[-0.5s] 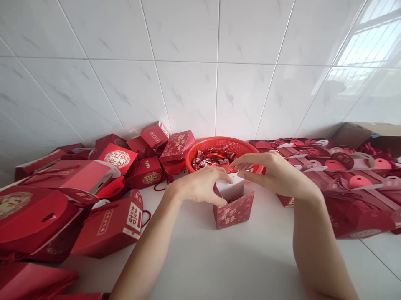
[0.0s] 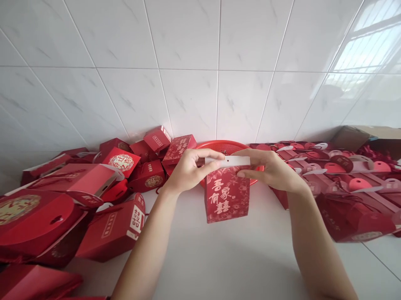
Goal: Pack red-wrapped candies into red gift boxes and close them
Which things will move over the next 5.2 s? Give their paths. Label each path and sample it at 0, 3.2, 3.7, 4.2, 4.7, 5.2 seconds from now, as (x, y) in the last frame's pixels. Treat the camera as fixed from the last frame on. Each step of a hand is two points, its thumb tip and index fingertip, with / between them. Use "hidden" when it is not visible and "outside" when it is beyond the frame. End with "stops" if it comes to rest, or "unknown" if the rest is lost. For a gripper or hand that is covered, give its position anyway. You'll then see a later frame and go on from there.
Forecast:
red gift box with cord handles: (116, 228) (190, 220) (215, 220) (222, 226) (217, 221) (217, 220)
left hand: (221, 165)/(226, 157) (192, 173)/(195, 179) unknown
right hand: (238, 174)/(231, 157) (205, 201)/(210, 210) (233, 208)/(218, 208) (239, 235)/(239, 226) (240, 183)/(236, 182) (226, 174)/(219, 168)

